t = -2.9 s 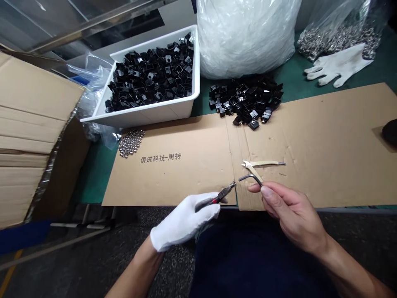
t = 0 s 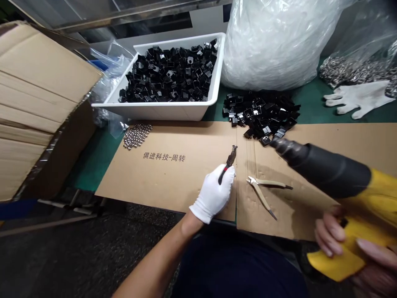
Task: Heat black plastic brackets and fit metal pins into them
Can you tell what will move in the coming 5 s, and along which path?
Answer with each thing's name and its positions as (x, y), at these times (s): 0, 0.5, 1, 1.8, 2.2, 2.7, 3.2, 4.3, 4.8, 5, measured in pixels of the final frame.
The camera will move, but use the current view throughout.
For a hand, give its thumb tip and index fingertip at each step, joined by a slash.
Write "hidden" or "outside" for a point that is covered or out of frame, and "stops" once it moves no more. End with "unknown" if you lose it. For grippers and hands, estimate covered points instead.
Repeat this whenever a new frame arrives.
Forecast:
red and black handled pliers: (229, 163) (232, 165) (233, 164) (235, 164) (235, 165) (235, 164) (235, 165) hidden (225, 185) (225, 214)
yellow heat gun: (369, 195) (333, 191) (329, 190) (327, 188) (326, 189) (326, 189) (326, 189) (348, 191) outside hidden
small metal pin: (235, 147) (239, 149) (240, 149) (242, 149) (242, 150) (241, 149) (242, 149) hidden (227, 166) (225, 194)
right hand: (363, 233)/(336, 215) (333, 229)/(312, 214) (333, 228)/(311, 212) (333, 226)/(310, 209) (332, 225)/(310, 209) (334, 225)/(310, 209) (332, 226)/(309, 209) (357, 227)/(317, 210) outside unknown

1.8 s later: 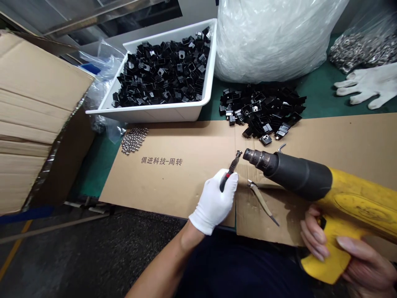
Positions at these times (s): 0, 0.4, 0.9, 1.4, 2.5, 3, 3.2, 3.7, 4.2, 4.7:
red and black handled pliers: (232, 169) (232, 169) (232, 169) (232, 169) hidden (222, 192) (224, 221) stops
cream handled cutters: (259, 191) (259, 191) (259, 191) (259, 191) (259, 191) (259, 191) (259, 191) (259, 192) (226, 213) (221, 212)
yellow heat gun: (336, 195) (336, 195) (335, 195) (335, 196) (380, 203) outside hidden hidden hidden hidden
small metal pin: (239, 152) (239, 153) (239, 152) (240, 153) hidden (224, 172) (224, 199) (222, 203) stops
right hand: (342, 237)/(316, 217) (341, 236)/(316, 217) (343, 237)/(316, 216) (341, 237)/(315, 217) (371, 241)/(324, 217) outside unknown

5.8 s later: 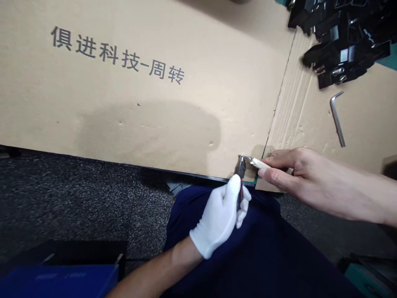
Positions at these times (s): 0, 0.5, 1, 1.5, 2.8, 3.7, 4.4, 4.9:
cream handled cutters: (261, 166) (261, 164) (260, 165) (261, 166) (276, 171) (272, 166) (245, 185) (265, 172)
right hand: (261, 178)/(270, 188) (260, 175)/(274, 189) (258, 173)/(277, 188) (257, 175)/(274, 189) (262, 161)/(264, 180) (264, 160)/(263, 177) (244, 201)/(255, 223) (262, 173)/(265, 192)

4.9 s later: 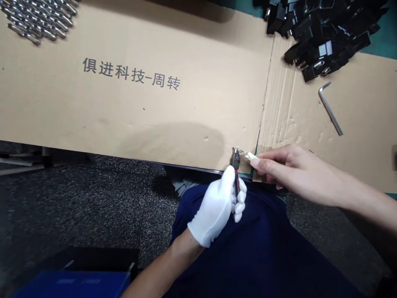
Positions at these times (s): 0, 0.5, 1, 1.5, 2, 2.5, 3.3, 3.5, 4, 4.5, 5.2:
cream handled cutters: (254, 159) (252, 156) (253, 155) (254, 155) (253, 155) (253, 153) (250, 152) (251, 151) (251, 151) stops
right hand: (251, 160)/(258, 180) (253, 160)/(259, 177) (253, 158)/(262, 178) (254, 163)/(263, 177) (253, 160)/(262, 176) (254, 161)/(281, 172) (247, 158)/(281, 161) (251, 157)/(280, 162) (248, 158)/(271, 167) (249, 160)/(276, 167) (250, 159)/(268, 170)

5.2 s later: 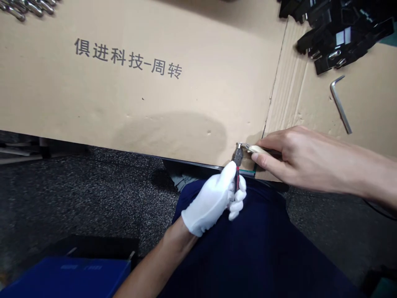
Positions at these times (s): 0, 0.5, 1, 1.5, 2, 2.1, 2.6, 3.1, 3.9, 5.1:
red and black handled pliers: (238, 163) (237, 164) (236, 164) (234, 164) (235, 165) (235, 165) (235, 163) (237, 151) (235, 163) (234, 164)
cream handled cutters: (257, 151) (256, 151) (256, 151) (258, 151) (256, 150) (255, 150) (253, 149) (239, 168) (259, 150) (255, 143)
left hand: (233, 161)/(243, 189) (232, 161)/(242, 189) (231, 159)/(241, 189) (229, 159)/(239, 189) (229, 159)/(239, 189) (229, 159)/(239, 189) (231, 160)/(240, 189) (234, 161)/(240, 185) (232, 161)/(237, 190) (231, 157)/(233, 188)
right hand: (254, 156)/(272, 167) (253, 159)/(262, 164) (251, 161)/(259, 166) (261, 159)/(259, 147) (256, 158)/(262, 153) (256, 158)/(261, 153) (255, 158)/(263, 157) (240, 184)/(239, 182) (259, 158)/(262, 149) (256, 150)/(259, 148)

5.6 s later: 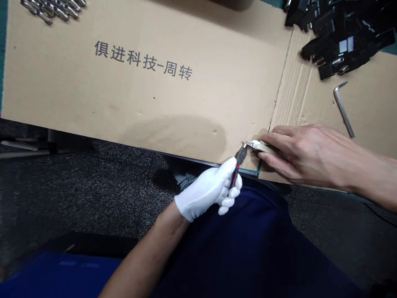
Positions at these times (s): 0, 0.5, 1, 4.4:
left hand: (237, 157)/(239, 187) (237, 158)/(240, 187) (234, 155)/(239, 187) (242, 166)/(244, 186)
right hand: (266, 155)/(259, 144) (264, 155)/(261, 147) (264, 155)/(259, 146) (259, 155)/(263, 174)

